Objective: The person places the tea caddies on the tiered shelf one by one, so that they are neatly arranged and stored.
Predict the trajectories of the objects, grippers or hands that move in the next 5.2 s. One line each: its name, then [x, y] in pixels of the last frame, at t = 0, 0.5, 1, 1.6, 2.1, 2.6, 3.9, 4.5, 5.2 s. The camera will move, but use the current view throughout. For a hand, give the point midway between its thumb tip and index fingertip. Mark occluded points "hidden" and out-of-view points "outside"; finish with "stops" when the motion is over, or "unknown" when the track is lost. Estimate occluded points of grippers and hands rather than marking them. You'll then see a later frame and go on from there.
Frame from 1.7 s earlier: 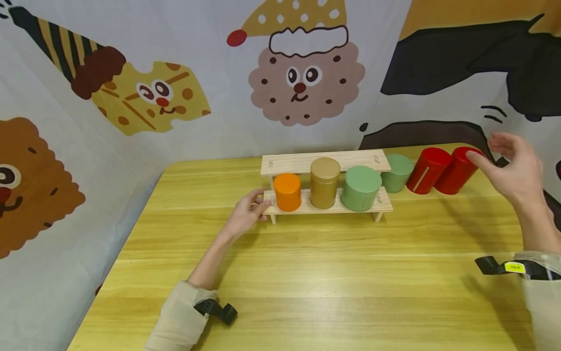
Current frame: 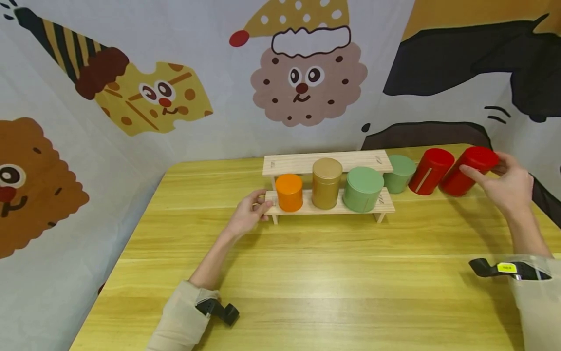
tall red tea caddy: [469, 171] [483, 159] [493, 147] [473, 140] [428, 136] [391, 134] [324, 131] [301, 137] [286, 143]
right hand: [488, 159] [502, 147] [516, 134] [488, 124] [440, 122] [399, 119] [327, 117] [301, 124] [282, 130]

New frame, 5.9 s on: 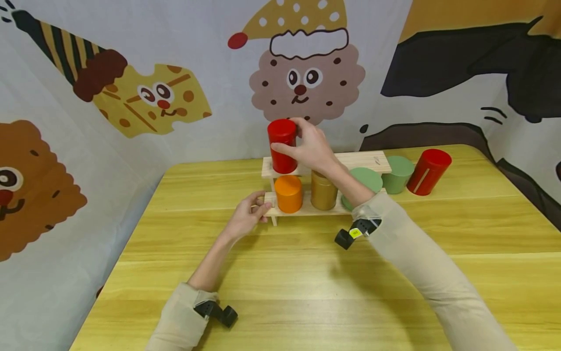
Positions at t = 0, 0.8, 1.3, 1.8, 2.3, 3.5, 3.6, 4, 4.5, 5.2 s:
right hand: [280, 134] [304, 126] [329, 122] [357, 121] [383, 125] [437, 135] [441, 137] [448, 145] [442, 155] [440, 157]

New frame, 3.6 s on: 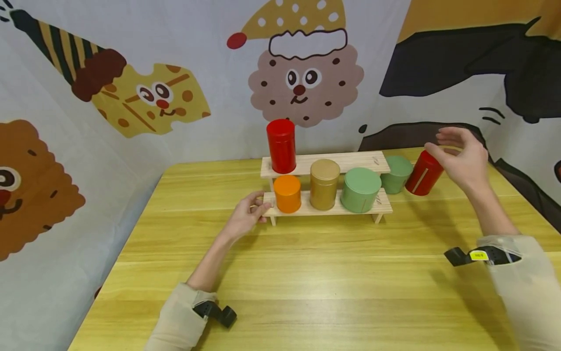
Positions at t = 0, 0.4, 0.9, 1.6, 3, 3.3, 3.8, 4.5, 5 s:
red tea caddy with gold seam: [425, 174] [425, 174] [427, 173] [427, 172] [427, 137] [410, 131] [381, 129] [342, 135] [327, 141]
right hand: [439, 137] [447, 145] [440, 156] [439, 157] [440, 118] [422, 112] [387, 111] [346, 119] [327, 125]

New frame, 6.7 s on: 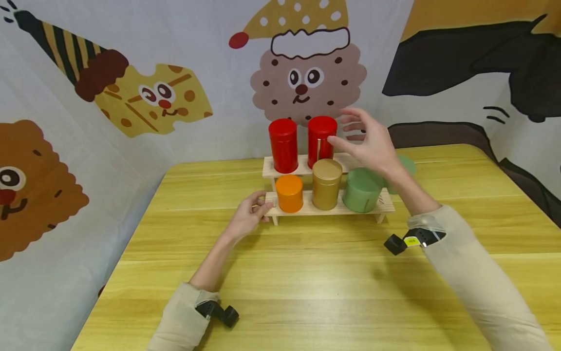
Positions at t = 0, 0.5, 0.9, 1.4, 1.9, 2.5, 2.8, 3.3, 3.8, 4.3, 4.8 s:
green tea caddy: [402, 172] [402, 172] [402, 172] [402, 172] [402, 172] [400, 175] [400, 174] [399, 175] [407, 168] [417, 154] [409, 142]
right hand: [338, 124] [364, 126] [384, 130] [404, 141] [410, 154] [404, 164] [402, 166] [402, 166] [412, 158] [426, 142] [419, 130]

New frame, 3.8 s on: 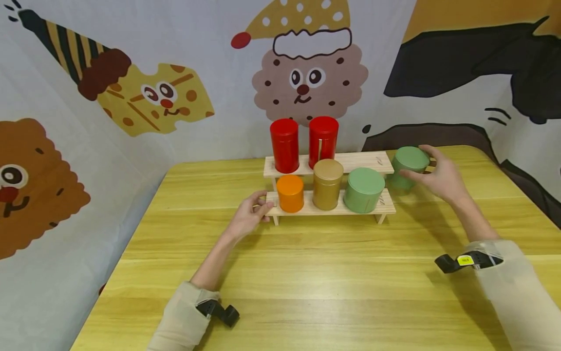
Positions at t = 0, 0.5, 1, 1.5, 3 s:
green tea caddy: [408, 168] [419, 153] [411, 142] [386, 142] [362, 147]
right hand: [413, 159] [427, 143] [420, 131] [394, 131] [365, 139]

